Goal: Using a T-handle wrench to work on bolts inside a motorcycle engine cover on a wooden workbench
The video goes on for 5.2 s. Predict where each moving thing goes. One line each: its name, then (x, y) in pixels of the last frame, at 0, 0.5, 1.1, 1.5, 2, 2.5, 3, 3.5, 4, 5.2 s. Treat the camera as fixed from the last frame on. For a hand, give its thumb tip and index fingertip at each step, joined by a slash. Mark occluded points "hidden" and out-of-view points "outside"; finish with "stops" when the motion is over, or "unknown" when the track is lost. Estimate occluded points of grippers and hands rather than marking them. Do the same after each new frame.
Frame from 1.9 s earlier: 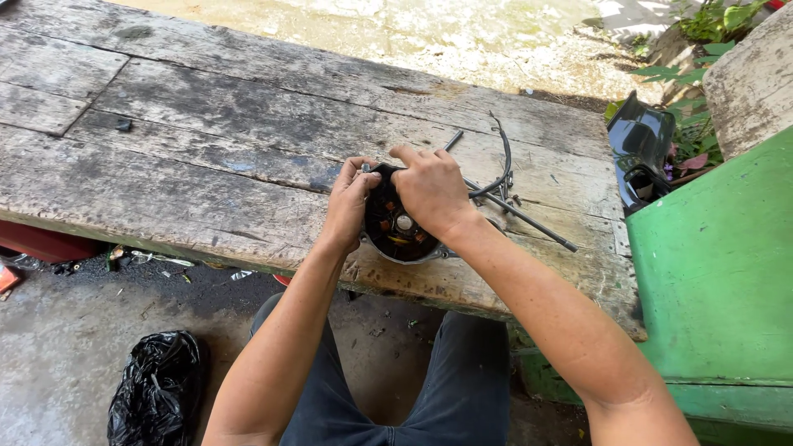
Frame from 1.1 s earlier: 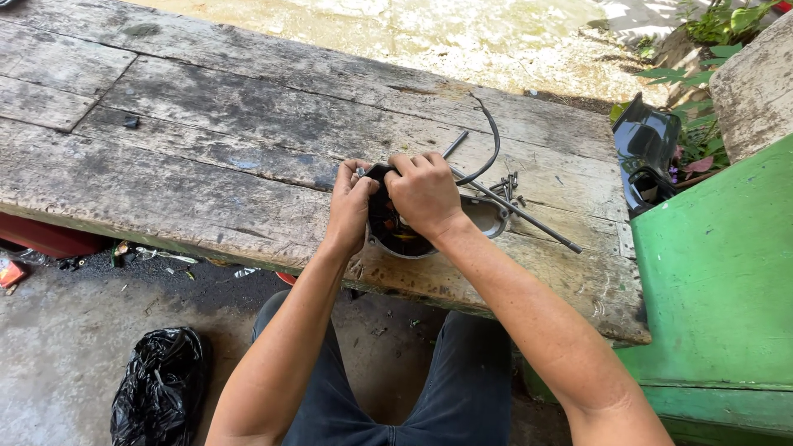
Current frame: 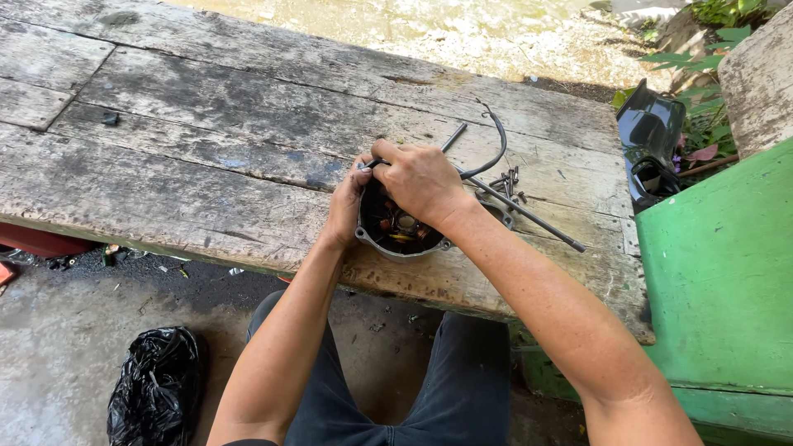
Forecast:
metal T-handle wrench: (501, 197) (501, 197) (482, 186) (489, 160) (485, 64) (417, 69) (409, 67) (404, 72) (403, 69) (402, 86)
left hand: (370, 170)/(378, 165) (373, 172)/(383, 166) (368, 174)/(388, 162) (366, 170)/(389, 160) (378, 169)/(391, 164) (380, 168)/(396, 163) (381, 170)/(394, 166) (383, 169)/(394, 166) (381, 172)/(395, 163) (380, 168)/(400, 169)
right hand: (384, 171)/(389, 177) (439, 105)/(435, 104) (450, 181)/(458, 170) (454, 135)/(458, 127) outside/(493, 4) (408, 32)/(414, 19) (391, 55)/(404, 37) (386, 59)/(386, 20) (379, 84)/(384, 71) (381, 71)/(419, 46)

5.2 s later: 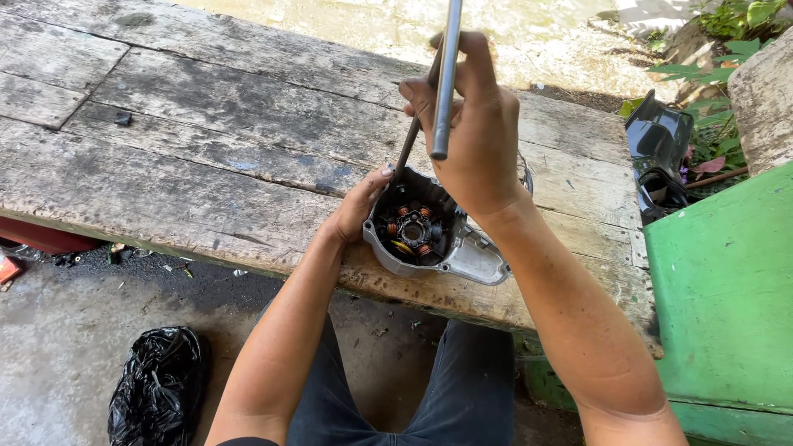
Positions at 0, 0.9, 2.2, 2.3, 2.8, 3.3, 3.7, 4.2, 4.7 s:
metal T-handle wrench: (424, 97) (419, 80) (431, 83) (426, 89) (469, 94) (485, 110) (475, 105) (465, 110) (470, 98)
left hand: (392, 174)/(411, 175) (399, 199)/(416, 172) (404, 209)/(423, 184) (404, 209)/(422, 185) (413, 199)/(419, 167) (409, 182)/(415, 190) stops
right hand: (401, 81)/(441, 57) (374, 24)/(418, 1) outside/(420, 12) outside/(410, 29) outside/(476, 19) outside/(496, 62) outside/(482, 32) (472, 24)/(478, 18) (429, 24)/(439, 78)

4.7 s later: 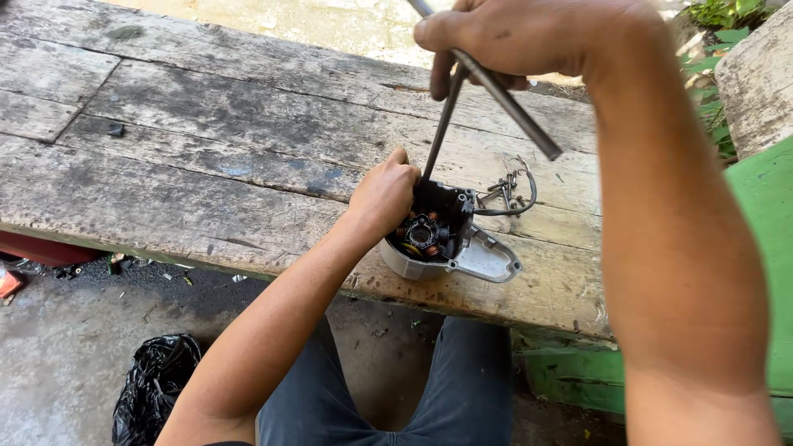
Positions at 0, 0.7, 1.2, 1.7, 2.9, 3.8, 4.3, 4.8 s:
metal T-handle wrench: (452, 97) (454, 102) (450, 94) (456, 110) (465, 82) (438, 87) (447, 83) (448, 88)
left hand: (403, 187)/(411, 192) (406, 190)/(418, 185) (402, 197)/(406, 166) (398, 202)/(421, 175) (408, 181)/(424, 177) (401, 187)/(425, 175) (407, 206)/(419, 176) (401, 207)/(418, 174)
right hand: (408, 27)/(422, 79) (482, 14)/(482, 21) (455, 74)/(464, 13) (408, 69)/(481, 47) (440, 5)/(503, 27) (396, 45)/(457, 31) (427, 6)/(449, 68) (496, 4)/outside

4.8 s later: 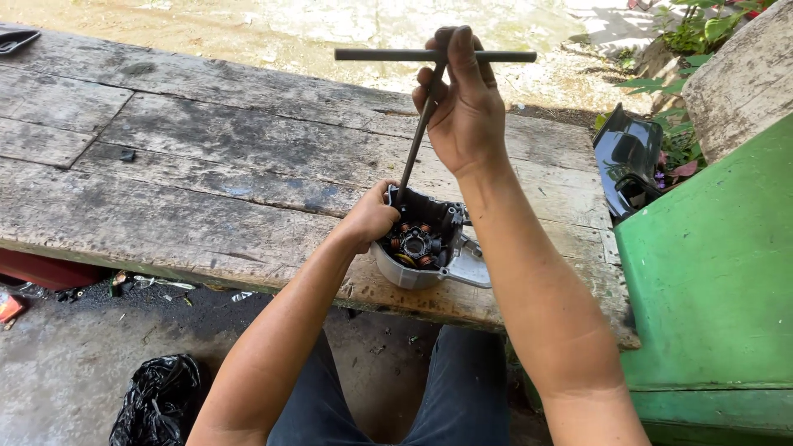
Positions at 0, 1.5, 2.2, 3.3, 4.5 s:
motorcycle engine cover with stator and cable: (425, 242) (427, 241) (421, 240) (424, 242) (396, 213)
metal T-handle wrench: (426, 111) (405, 122) (412, 121) (429, 107) (487, 178)
left hand: (392, 221)/(407, 191) (393, 218)/(405, 187) (390, 219)/(404, 190) (393, 221)/(404, 204) (359, 215)/(345, 173)
right hand: (462, 42)/(442, 38) (388, 52)/(419, 52) (394, 40)/(411, 45) (427, 1)/(450, 26) (531, 169)/(523, 182)

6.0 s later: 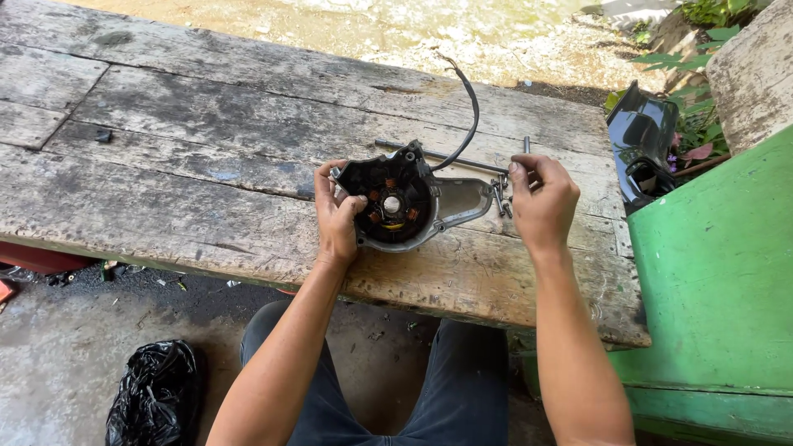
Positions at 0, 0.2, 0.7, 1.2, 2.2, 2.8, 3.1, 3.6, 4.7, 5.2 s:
motorcycle engine cover with stator and cable: (399, 202) (396, 200) (401, 193) (430, 187) (429, 191) (425, 191) (423, 190) (427, 194) (414, 211) (419, 206)
long dark bolt: hidden hidden (484, 198) (484, 198) hidden (487, 202) (489, 226) (479, 227) stops
left hand: (364, 201)/(344, 166) (361, 198)/(339, 168) (346, 191)/(329, 183) (379, 178)/(369, 170) (380, 186)/(369, 175) (378, 195)/(371, 177) (375, 200)/(368, 180) (379, 202)/(372, 181) (406, 188)/(412, 163) (415, 187)/(419, 160)
right hand: (516, 168)/(514, 164) (455, 204)/(453, 198) (396, 247)/(398, 230) (426, 236)/(430, 224) (463, 212)/(467, 206) (497, 195)/(497, 195) (485, 198)/(486, 205) (497, 185)/(495, 187) (410, 171)/(409, 153) (419, 166)/(414, 155)

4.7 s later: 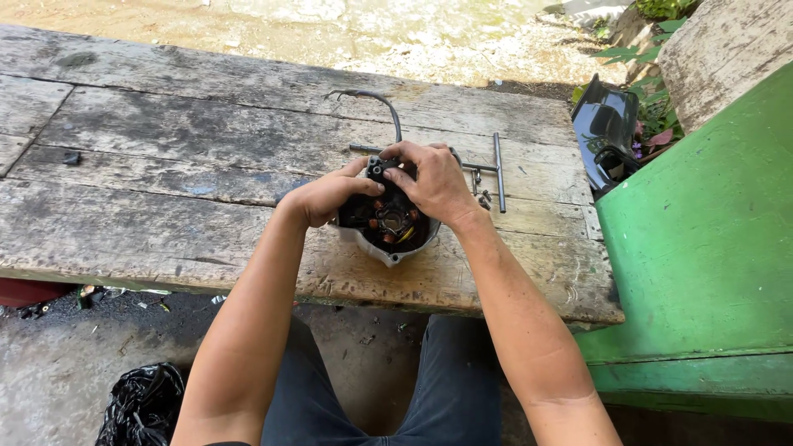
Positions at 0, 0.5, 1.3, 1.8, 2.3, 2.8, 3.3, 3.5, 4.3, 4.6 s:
right hand: (384, 172)/(381, 155) (392, 166)/(386, 156) (387, 163)/(380, 157) (385, 162)/(379, 156) (384, 165)/(379, 162) (387, 160)/(379, 158) (389, 159)/(378, 156) (387, 159)/(378, 156) (383, 156)/(383, 157) (413, 145)/(408, 136)

